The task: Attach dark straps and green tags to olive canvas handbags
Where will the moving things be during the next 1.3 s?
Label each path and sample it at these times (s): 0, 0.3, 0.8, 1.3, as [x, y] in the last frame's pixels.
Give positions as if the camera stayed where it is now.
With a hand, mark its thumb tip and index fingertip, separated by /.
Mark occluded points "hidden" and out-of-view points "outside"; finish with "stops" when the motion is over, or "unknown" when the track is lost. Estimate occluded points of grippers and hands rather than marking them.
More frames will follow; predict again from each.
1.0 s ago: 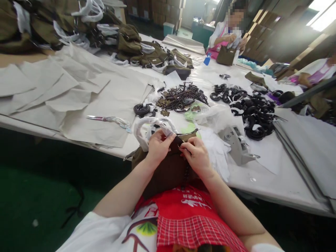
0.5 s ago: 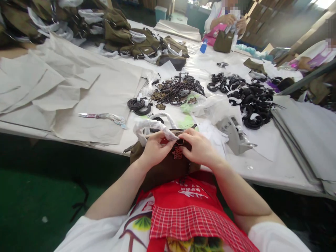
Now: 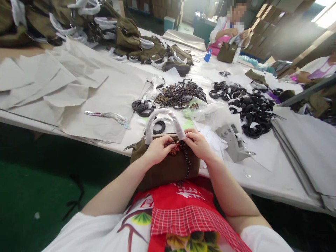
dark beaded strap with charm: [181, 150] [182, 132] [189, 152] hidden
left hand: [177, 146]/[177, 147] [188, 136]/[189, 124] [183, 134]/[185, 136] [185, 162]/[192, 161]
right hand: [183, 138]/[182, 142] [178, 148]/[174, 148] [186, 172]/[183, 158] [182, 157]/[181, 143]

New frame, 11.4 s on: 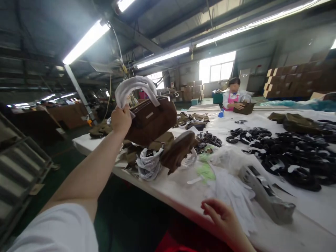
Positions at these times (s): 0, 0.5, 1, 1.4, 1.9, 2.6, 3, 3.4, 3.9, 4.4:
olive canvas handbag with metal nameplate: [151, 122] [158, 132] [169, 176] [158, 186] [160, 180] [172, 188] [177, 188] [177, 188] stops
olive canvas handbag: [177, 150] [194, 145] [181, 143] stops
left hand: [128, 106]/[126, 110] [131, 106]/[131, 113] [161, 156]/[161, 160] [165, 190]/[170, 181] unknown
right hand: [204, 204]/[200, 206] [175, 152]/[179, 143] [209, 138]/[205, 140] [174, 172]/[176, 154] [183, 173]/[177, 170] [171, 208]/[169, 213] [167, 196]/[167, 196] [172, 193]/[169, 196] [176, 184]/[175, 183] [173, 189]/[175, 191]

